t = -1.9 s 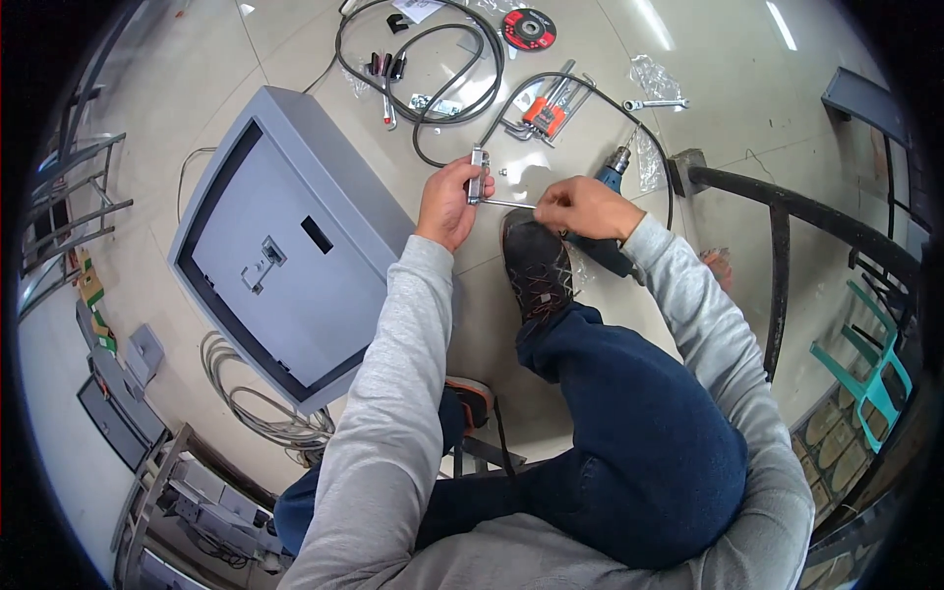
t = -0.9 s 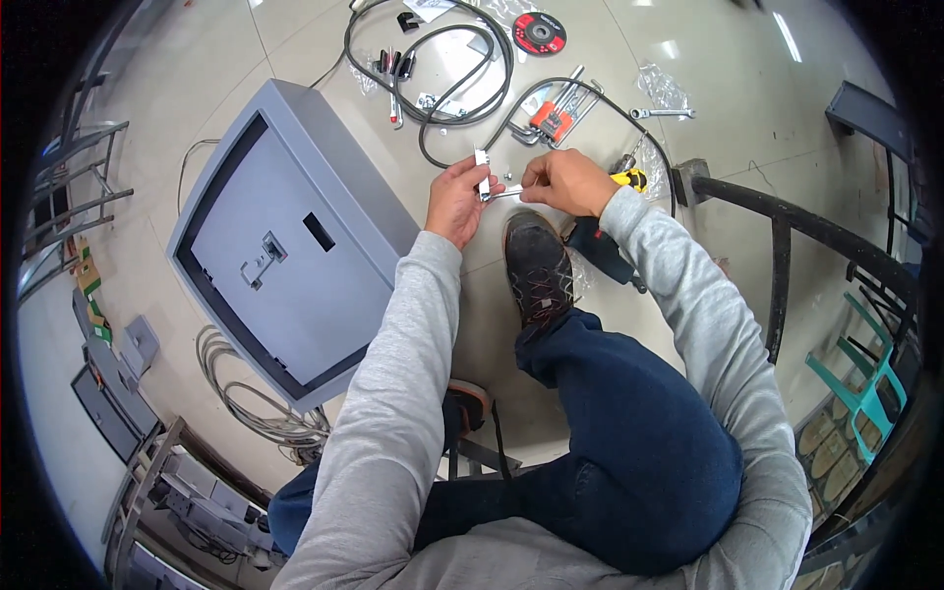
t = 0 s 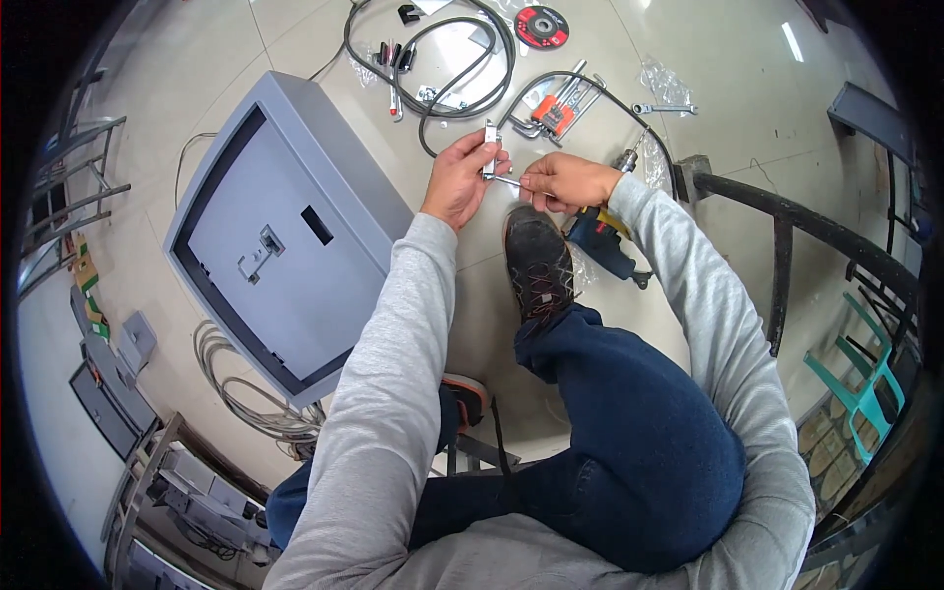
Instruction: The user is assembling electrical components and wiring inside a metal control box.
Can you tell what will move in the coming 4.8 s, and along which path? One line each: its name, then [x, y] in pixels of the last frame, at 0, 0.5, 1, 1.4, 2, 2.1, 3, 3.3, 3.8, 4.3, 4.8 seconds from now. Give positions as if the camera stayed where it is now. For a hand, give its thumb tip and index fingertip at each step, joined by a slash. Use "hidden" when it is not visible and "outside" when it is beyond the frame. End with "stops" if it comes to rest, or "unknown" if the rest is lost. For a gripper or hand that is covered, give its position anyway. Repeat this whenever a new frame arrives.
silver latch with red button: [490, 152] [493, 151] [497, 150] [518, 159] [485, 157] [484, 158] [481, 155] [476, 156] [493, 150] [355, 179] [316, 400]
yellow-handled screwdriver: [568, 205] [598, 179] [569, 234] [544, 263] [562, 237] [558, 237] [551, 231] [561, 218] [565, 206] [598, 158] [547, 155]
gray metal control box: [291, 239] [291, 239] [291, 239] [291, 239] [291, 239] [291, 239] [291, 239] [291, 239] [291, 239] [291, 239] [310, 244]
left hand: [492, 147]/[493, 134] [499, 146]/[497, 135] [496, 141]/[503, 132] [513, 161]/[526, 148] [482, 151]/[494, 141] [481, 154]/[492, 142] [475, 147]/[490, 136] [471, 148]/[487, 141] [495, 153]/[494, 141] [370, 179]/[357, 147] [316, 380]/[308, 394]
right hand: [524, 185]/[529, 204] [526, 174]/[529, 176] [518, 195]/[515, 202] [523, 219]/[520, 228] [585, 251]/[575, 261] [584, 254]/[573, 261] [576, 247]/[562, 244] [590, 226]/[580, 210] [592, 211]/[583, 206] [618, 178]/[615, 161] [579, 149]/[564, 99]

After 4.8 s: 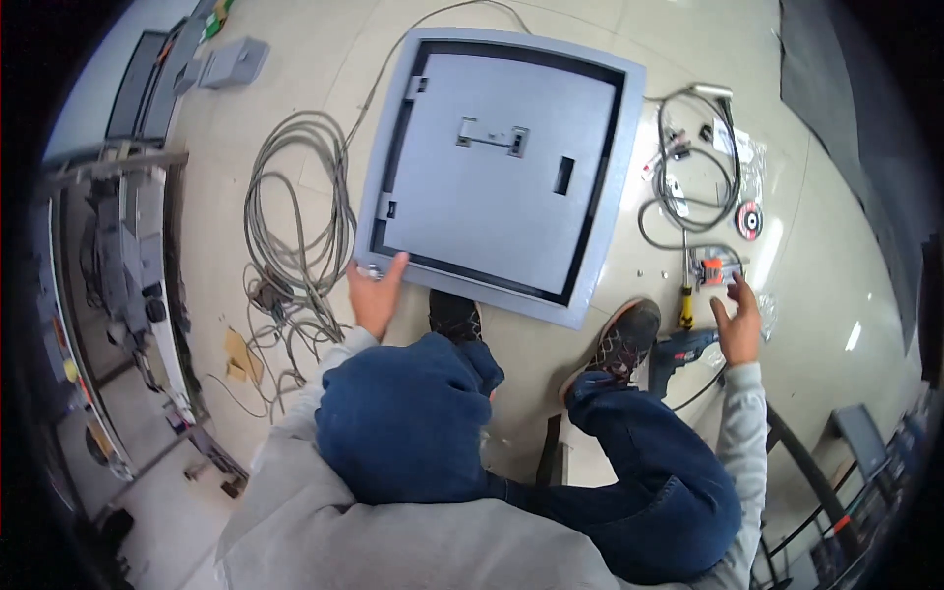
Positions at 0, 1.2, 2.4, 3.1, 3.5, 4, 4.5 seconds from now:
silver latch with red button: [370, 271] [434, 163] [425, 267] [470, 213] [485, 216] [487, 215] [480, 217]
gray metal control box: [499, 170] [483, 116] [463, 157] [461, 168] stops
left hand: [397, 258]/[363, 260] [458, 160]/[430, 175] [431, 289]/[427, 273] [467, 229]/[463, 210] [481, 229]/[477, 212] [478, 228]/[476, 215] [471, 224]/[474, 212]
right hand: [717, 304]/[735, 274] [778, 449]/[801, 419] [721, 385]/[734, 346] [539, 202]/[537, 178] [528, 207]/[521, 186] [526, 212]/[521, 197] [524, 208]/[527, 199]

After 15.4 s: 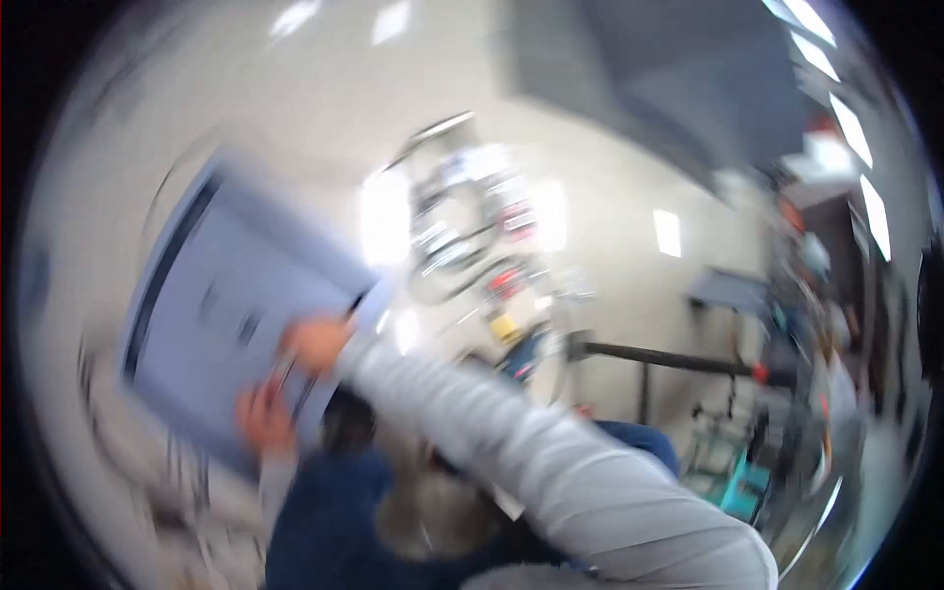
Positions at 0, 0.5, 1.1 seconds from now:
silver latch with red button: [277, 375] [278, 352] [282, 351]
left hand: [283, 386]/[280, 381] [276, 373]/[267, 364] [277, 372]/[271, 359]

